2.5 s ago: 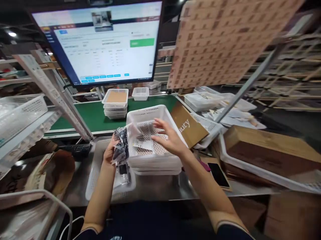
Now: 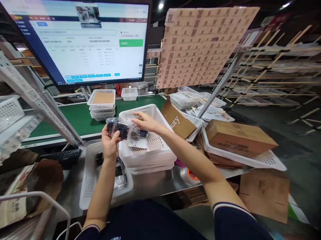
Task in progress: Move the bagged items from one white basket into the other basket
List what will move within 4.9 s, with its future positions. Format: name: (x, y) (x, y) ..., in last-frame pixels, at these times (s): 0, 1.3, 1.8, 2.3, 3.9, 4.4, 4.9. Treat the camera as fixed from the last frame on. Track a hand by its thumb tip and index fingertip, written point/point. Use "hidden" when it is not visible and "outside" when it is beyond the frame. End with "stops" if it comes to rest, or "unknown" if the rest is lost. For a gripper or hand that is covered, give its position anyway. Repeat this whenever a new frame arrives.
bunch of bagged black parts: (118, 129) (139, 131) hidden hidden hidden hidden hidden
bunch of bagged black parts: hidden (103, 156) hidden hidden (139, 128) stops
clear bag with black part: hidden hidden (109, 133) (121, 130) (130, 148) stops
bunch of labelled bags with black parts: hidden hidden hidden hidden (112, 162) (88, 144) (104, 151)
left hand: (121, 132)/(110, 125) (108, 157)/(104, 154) unknown
right hand: (131, 121)/(132, 115) (165, 161)/(161, 151) (106, 137)/(107, 124) (122, 129)/(120, 126) (158, 158)/(155, 146) (137, 150)/(134, 142) (100, 139)/(103, 139)

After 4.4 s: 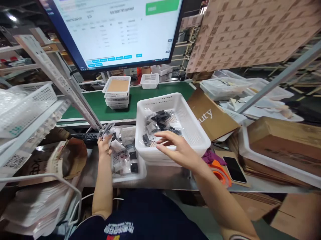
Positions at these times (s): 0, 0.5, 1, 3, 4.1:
bunch of labelled bags with black parts: (106, 131) (121, 140) (130, 142) (160, 118) (160, 118)
bunch of black and white packets: hidden hidden hidden (121, 146) (137, 135)
left hand: (111, 135)/(107, 136) (124, 142)/(120, 135) (126, 132)/(124, 131) (122, 145)/(118, 143) (142, 139)/(141, 122)
right hand: (156, 144)/(153, 135) (117, 128)/(120, 128) (136, 136)/(137, 127) (182, 134)/(183, 123) (157, 116)/(158, 112)

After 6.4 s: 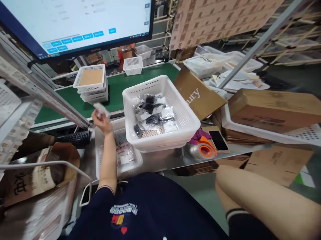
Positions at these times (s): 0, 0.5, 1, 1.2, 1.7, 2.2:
small white packet: (101, 110) (173, 125) stops
small bag with black part: hidden hidden hidden (117, 151) (94, 136) (160, 127)

